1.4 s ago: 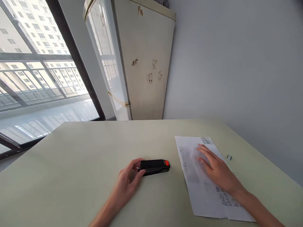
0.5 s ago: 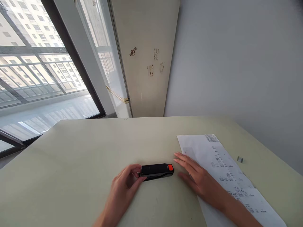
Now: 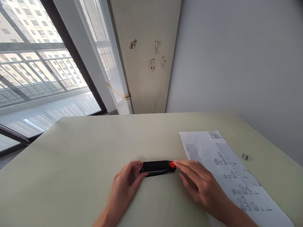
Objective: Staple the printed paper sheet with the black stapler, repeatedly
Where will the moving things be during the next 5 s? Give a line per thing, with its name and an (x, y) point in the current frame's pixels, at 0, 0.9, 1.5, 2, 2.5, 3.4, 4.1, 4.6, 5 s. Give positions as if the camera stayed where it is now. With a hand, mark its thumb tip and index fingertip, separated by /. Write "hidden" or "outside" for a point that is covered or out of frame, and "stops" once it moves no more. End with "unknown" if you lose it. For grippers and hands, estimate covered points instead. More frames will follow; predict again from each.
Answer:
black stapler with red button: (158, 168) (157, 167) (155, 169) (157, 173) (163, 185) (166, 198) (167, 198) (168, 200) (171, 186)
left hand: (144, 171)/(142, 168) (104, 151)/(112, 152) (105, 152)/(111, 155) (141, 178)/(142, 175) (147, 187)/(147, 185) (133, 163)/(147, 165) (140, 170)/(147, 171) (142, 171)/(148, 171) (134, 166)/(136, 169)
right hand: (183, 176)/(173, 164) (183, 178)/(171, 166) (181, 179)/(169, 167) (176, 185)/(169, 167) (172, 190)/(170, 185) (173, 195)/(178, 204) (172, 188)/(167, 199) (174, 185)/(172, 206) (176, 180)/(170, 180)

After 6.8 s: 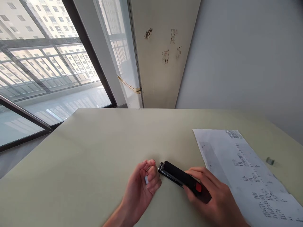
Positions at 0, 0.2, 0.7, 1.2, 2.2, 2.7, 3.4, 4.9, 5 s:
black stapler with red button: (181, 177) (181, 176) (181, 176) (181, 176) (181, 176) (181, 176) (144, 132) (134, 122) (134, 122)
silver staple strip: (146, 180) (155, 189) (172, 211) (179, 204) (239, 163) (262, 148) stops
left hand: (149, 160)/(155, 165) (154, 165)/(161, 172) (170, 177)/(191, 194) (170, 176)/(187, 192) (177, 183)/(184, 198) (164, 175)/(161, 166) (140, 137)/(134, 127) (134, 138)/(134, 139) (134, 138)/(134, 140)
right hand: (189, 185)/(186, 176) (196, 187)/(194, 176) (180, 209)/(174, 198) (184, 208)/(183, 197) (257, 144)/(256, 142) (200, 183)/(194, 166) (191, 180)/(184, 160) (188, 178)/(182, 177) (187, 179)/(182, 179)

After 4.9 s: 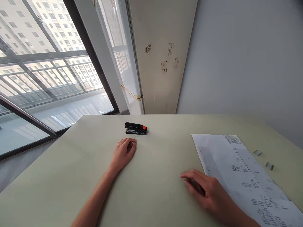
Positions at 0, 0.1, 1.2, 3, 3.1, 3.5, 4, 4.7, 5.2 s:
right hand: (187, 183)/(182, 182) (187, 183)/(182, 183) (187, 183)/(183, 185) (283, 153)/(283, 150) (280, 152)/(280, 150) (251, 153)/(262, 144) (288, 156)/(280, 151) (264, 159)/(274, 158) (258, 157)/(263, 156)

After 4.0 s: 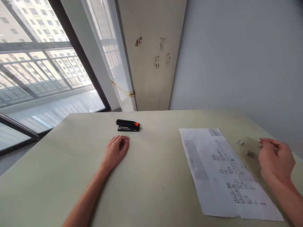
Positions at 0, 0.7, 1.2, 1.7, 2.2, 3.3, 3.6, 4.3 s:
printed paper sheet: (216, 166) (216, 166) (216, 166) (210, 172) (171, 173) (123, 172) stops
silver staple strip: (251, 154) (250, 151) (250, 149) (215, 153) (128, 164) stops
left hand: (128, 142)/(129, 142) (128, 141)/(129, 142) (128, 141)/(129, 142) (128, 141)/(129, 142) (138, 150)/(136, 142) (109, 152)/(113, 149) (102, 135)/(104, 139) (108, 139)/(108, 141)
right hand: (264, 144)/(258, 140) (245, 148)/(253, 147) (240, 146)/(244, 146) (212, 148)/(212, 148) (196, 153)/(191, 156) (191, 157)/(185, 158) (190, 158)/(184, 160) (189, 159)/(184, 164)

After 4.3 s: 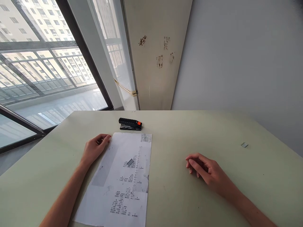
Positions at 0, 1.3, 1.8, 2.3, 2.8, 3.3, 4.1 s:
black stapler with red button: (130, 124) (130, 124) (130, 124) (132, 124) (137, 124) (181, 164) (191, 170)
left hand: (110, 137)/(110, 139) (110, 137)/(110, 139) (109, 134)/(109, 136) (131, 126)/(131, 116) (136, 125)/(137, 121) (180, 167)/(178, 157) (188, 178)/(186, 156)
right hand: (191, 160)/(186, 165) (190, 161)/(186, 165) (190, 161)/(186, 165) (190, 160)/(186, 165) (190, 161)/(186, 165) (202, 151)/(198, 149) (201, 152)/(197, 152)

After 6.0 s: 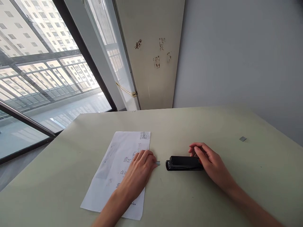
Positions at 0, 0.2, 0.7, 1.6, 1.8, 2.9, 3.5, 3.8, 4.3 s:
silver staple strip: (157, 163) (158, 162) (157, 162) (155, 161) (149, 155) (161, 163) (161, 163) (161, 164) (164, 163)
left hand: (155, 163)/(157, 165) (164, 167)/(164, 160) (169, 167)/(169, 165) (154, 161)/(157, 162) (150, 156)/(152, 156) (161, 165)/(164, 162) (162, 166)/(164, 164) stops
right hand: (195, 146)/(190, 149) (195, 147)/(190, 149) (183, 167)/(181, 162) (187, 167)/(187, 163) stops

